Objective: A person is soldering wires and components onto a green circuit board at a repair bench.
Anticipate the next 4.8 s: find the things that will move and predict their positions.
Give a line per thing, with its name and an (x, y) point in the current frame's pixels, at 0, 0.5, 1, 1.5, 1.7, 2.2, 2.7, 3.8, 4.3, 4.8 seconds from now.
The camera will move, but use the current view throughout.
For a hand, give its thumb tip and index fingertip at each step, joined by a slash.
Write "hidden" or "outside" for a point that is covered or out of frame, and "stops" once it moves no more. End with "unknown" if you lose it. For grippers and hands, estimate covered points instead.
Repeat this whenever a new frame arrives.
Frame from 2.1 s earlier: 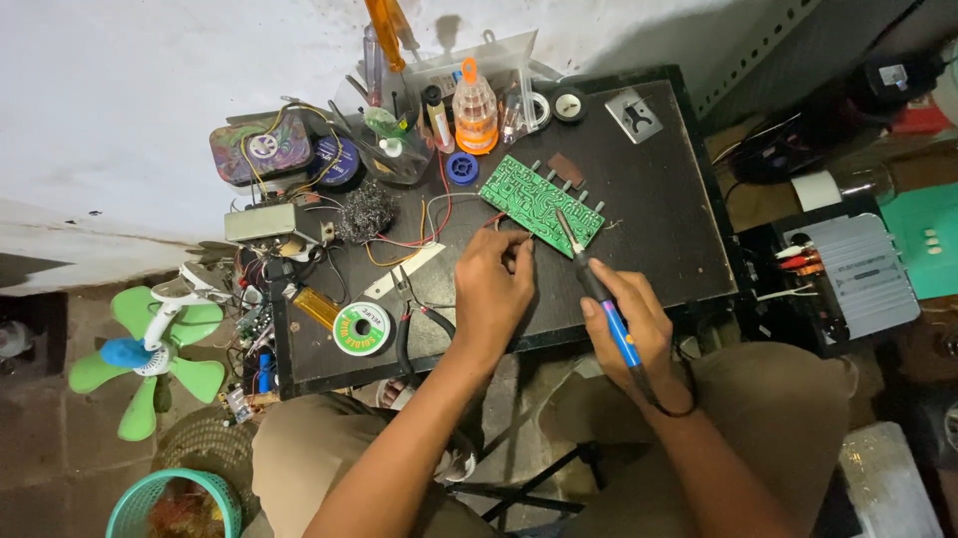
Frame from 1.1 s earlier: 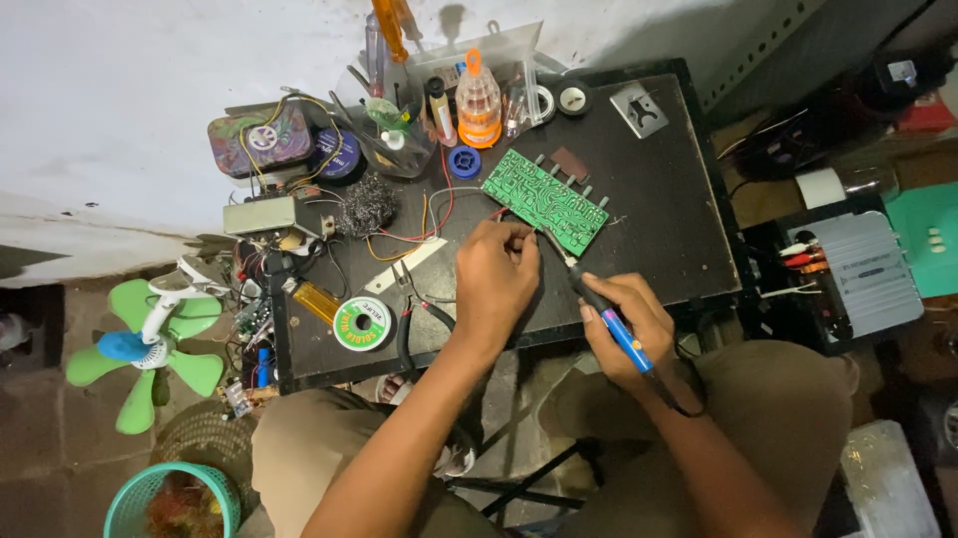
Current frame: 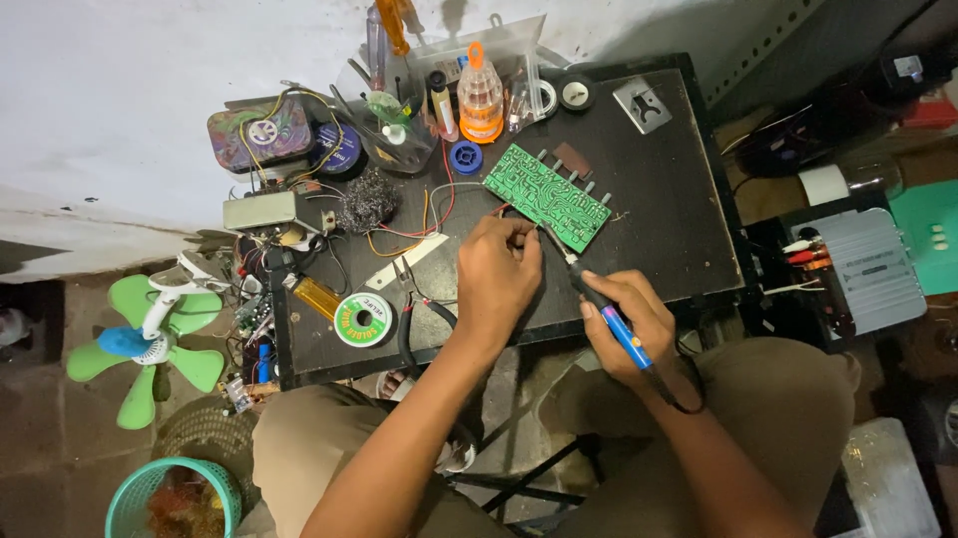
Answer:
blue-handled soldering iron: (602, 303) (604, 303) (606, 302) (612, 299) (612, 299) (618, 296) (659, 236) (668, 218) (703, 215) (709, 217)
green circuit board: (546, 197) (546, 197) (546, 197) (546, 197) (546, 197) (546, 197) (550, 199) (555, 195) (574, 200) (589, 218)
grey wire: (458, 184) (457, 183) (458, 183) (458, 184) (458, 184) (457, 190) (518, 277) (528, 284) (544, 290) (470, 195)
short red lead wire: hidden hidden hidden hidden hidden hidden hidden (499, 283) (488, 262) (494, 269)
left hand: (530, 236)/(530, 231) (530, 236)/(529, 231) (531, 235)/(529, 230) (533, 239)/(530, 230) (537, 246)/(532, 234) (541, 246)/(530, 240) (482, 203)/(485, 185) (499, 193)/(492, 158) (516, 185)/(500, 169) (519, 179)/(493, 171)
right hand: (587, 301)/(582, 276) (588, 298)/(585, 275) (590, 298)/(589, 275) (597, 296)/(594, 275) (593, 299)/(591, 278) (605, 293)/(603, 272) (597, 249)/(633, 206) (591, 252)/(645, 193) (643, 228)/(684, 176) (684, 216)/(685, 187)

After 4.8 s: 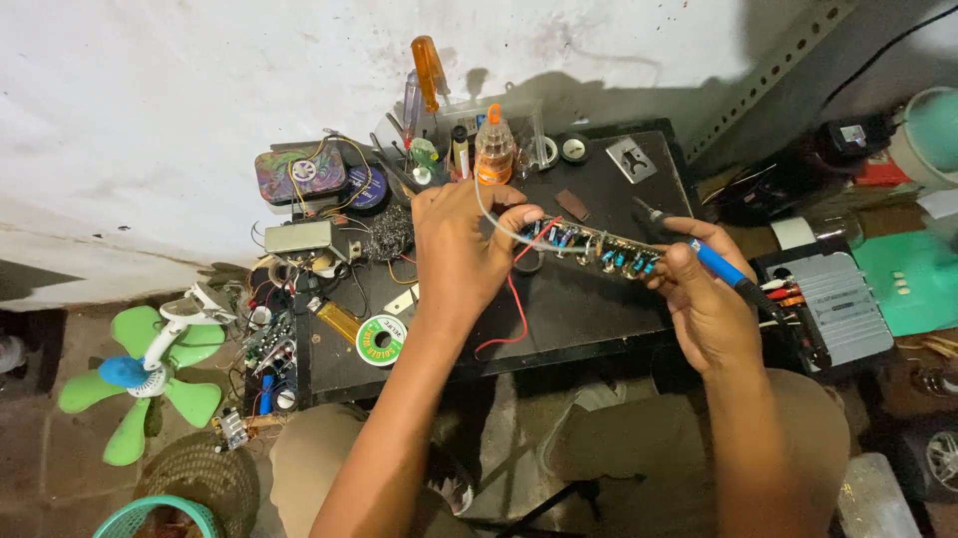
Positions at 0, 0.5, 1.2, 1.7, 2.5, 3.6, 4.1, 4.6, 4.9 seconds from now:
blue-handled soldering iron: (696, 248) (697, 246) (667, 247) (643, 245) (628, 246) stops
green circuit board: (594, 248) (593, 248) (563, 236) (554, 231) (549, 229) (542, 225) stops
grey wire: (494, 224) (482, 235) (521, 309) (514, 302) (510, 302) (507, 297) (520, 282) stops
short red lead wire: (513, 288) (512, 289) (486, 278) hidden hidden hidden (478, 260) stops
left hand: (541, 209)/(519, 202) (537, 209)/(515, 206) (521, 229)/(509, 212) (508, 225)/(503, 205) (502, 222)/(500, 203) (497, 223)/(497, 207) (517, 305)/(511, 288) (520, 310)/(515, 294) (519, 309)/(518, 296)
right hand: (675, 246)/(675, 224) (675, 244)/(671, 220) (598, 296)/(643, 221) (578, 285)/(622, 225) (567, 280)/(607, 229) stops

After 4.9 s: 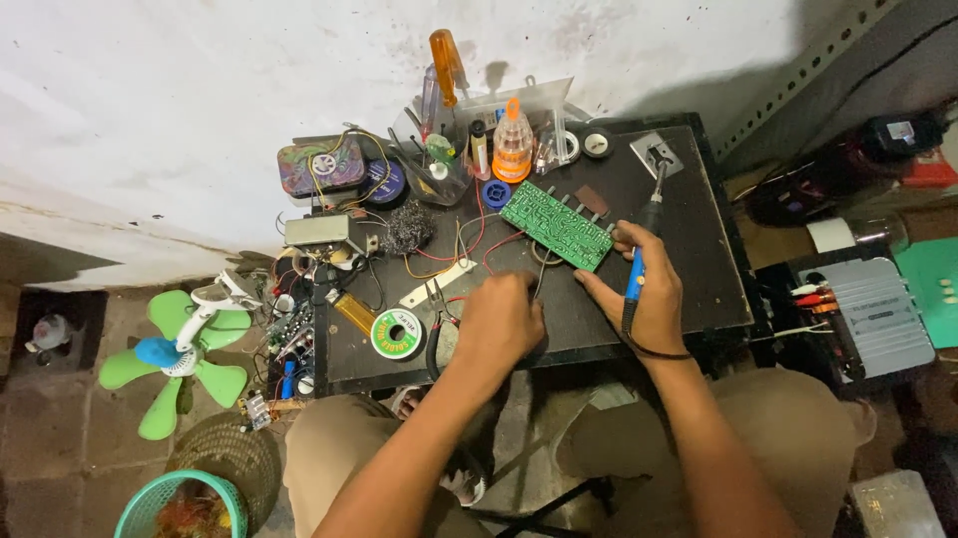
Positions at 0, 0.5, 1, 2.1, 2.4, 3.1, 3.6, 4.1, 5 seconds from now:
blue-handled soldering iron: (641, 247) (643, 246) (643, 247) (649, 251) (649, 250) (650, 249) (651, 251) (655, 267) (628, 305)
grey wire: (537, 281) hidden hidden (521, 306) stops
yellow wire: (439, 271) (439, 271) (439, 271) (423, 258) (426, 253) (425, 245) (411, 228) (515, 239) (530, 225)
left hand: (531, 307)/(531, 294) (546, 279)/(528, 266) (549, 276)/(547, 260) (446, 261)/(445, 257) (452, 258)/(448, 258) (448, 258)/(440, 258) (426, 235)/(427, 226) (501, 247)/(505, 243) (516, 250)/(519, 247)
right hand: (580, 273)/(622, 224) (580, 273)/(624, 224) (580, 272)/(624, 223) (591, 264)/(633, 223) (591, 265)/(633, 224) (592, 265)/(633, 224) (598, 262)/(635, 224) (635, 268)/(636, 237) (611, 296)/(624, 270)

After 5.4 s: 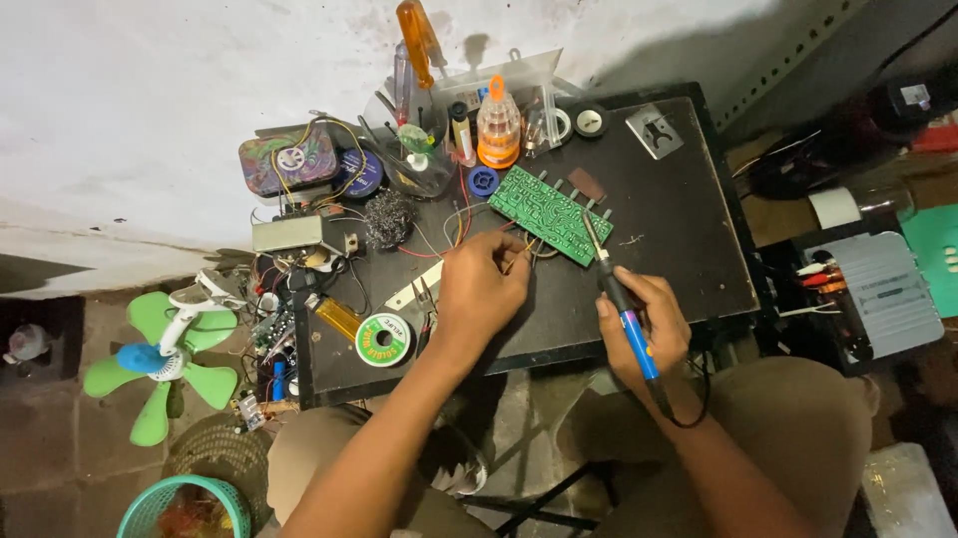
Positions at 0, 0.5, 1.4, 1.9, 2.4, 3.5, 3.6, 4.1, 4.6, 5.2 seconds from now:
blue-handled soldering iron: (623, 306) (611, 310) (591, 319) (591, 318) (587, 320) (584, 322) (613, 301) (661, 185) (640, 184) (636, 187)
right hand: (606, 298)/(619, 273) (594, 305)/(607, 286) (572, 311)/(585, 297) (575, 307)/(588, 295) (573, 309)/(584, 295) (567, 312)/(578, 299) (585, 290)/(598, 274) (651, 180)/(641, 189) (624, 179)/(622, 189) (619, 181)/(618, 191)

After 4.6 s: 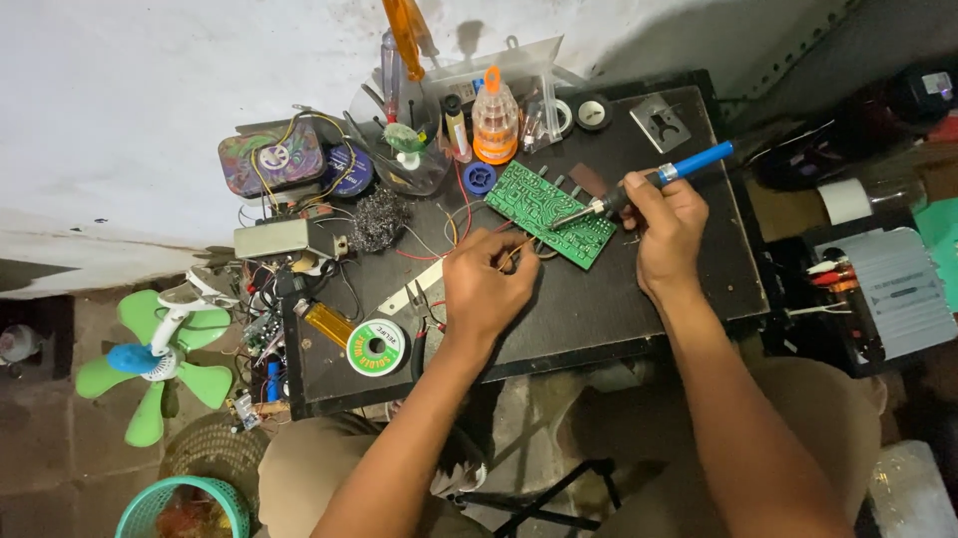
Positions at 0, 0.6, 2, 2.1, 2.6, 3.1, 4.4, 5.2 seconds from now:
blue-handled soldering iron: (647, 181) (643, 183) (644, 184) (643, 184) (649, 183) (652, 183) (750, 202) (744, 215)
yellow wire: (454, 230) (455, 230) (454, 228) (454, 228) (455, 228) (455, 227) (475, 270) (475, 270)
left hand: (527, 249)/(527, 247) (528, 248)/(528, 246) (526, 247)/(528, 244) (527, 248)/(528, 245) (529, 247)/(529, 244) (529, 247)/(529, 247) (385, 206)/(395, 192) (389, 265)/(391, 252)
right hand: (629, 175)/(627, 186) (625, 177)/(623, 188) (626, 177)/(623, 189) (625, 177)/(622, 189) (630, 176)/(626, 187) (633, 176)/(630, 186) (737, 191)/(717, 197) (730, 208)/(711, 211)

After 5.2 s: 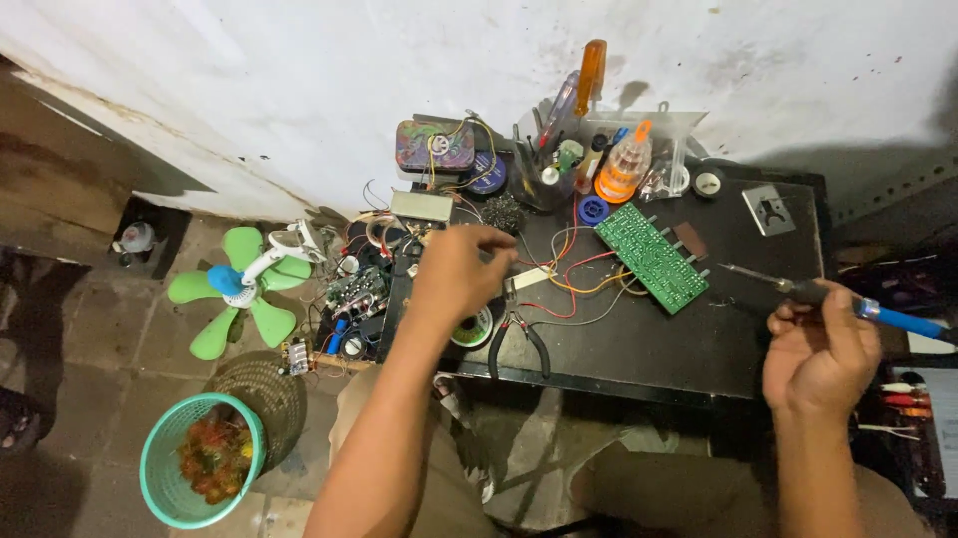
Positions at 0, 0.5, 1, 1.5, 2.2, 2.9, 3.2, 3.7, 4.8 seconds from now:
blue-handled soldering iron: (846, 302) (846, 304) (843, 302) (844, 303) (840, 301) (831, 316) (847, 320) (784, 327) (813, 289)
red wire: (572, 244) (572, 244) (539, 268) (521, 273) (504, 260) (739, 338) (743, 322) (688, 348) (626, 295)
left hand: (514, 254)/(516, 245) (503, 268)/(517, 256) (498, 258)/(510, 244) (500, 242)/(521, 225) (465, 227)/(481, 219) (713, 382)/(746, 409) (709, 385)/(738, 396) (719, 317)/(717, 304) (643, 306)/(648, 295)
right hand: (834, 291)/(813, 291) (834, 294)/(811, 291) (833, 289)/(807, 287) (835, 289)/(812, 285) (834, 291)/(815, 275) (800, 310)/(821, 279) (777, 311)/(839, 285) (716, 325)/(771, 294) (814, 281)/(791, 264)

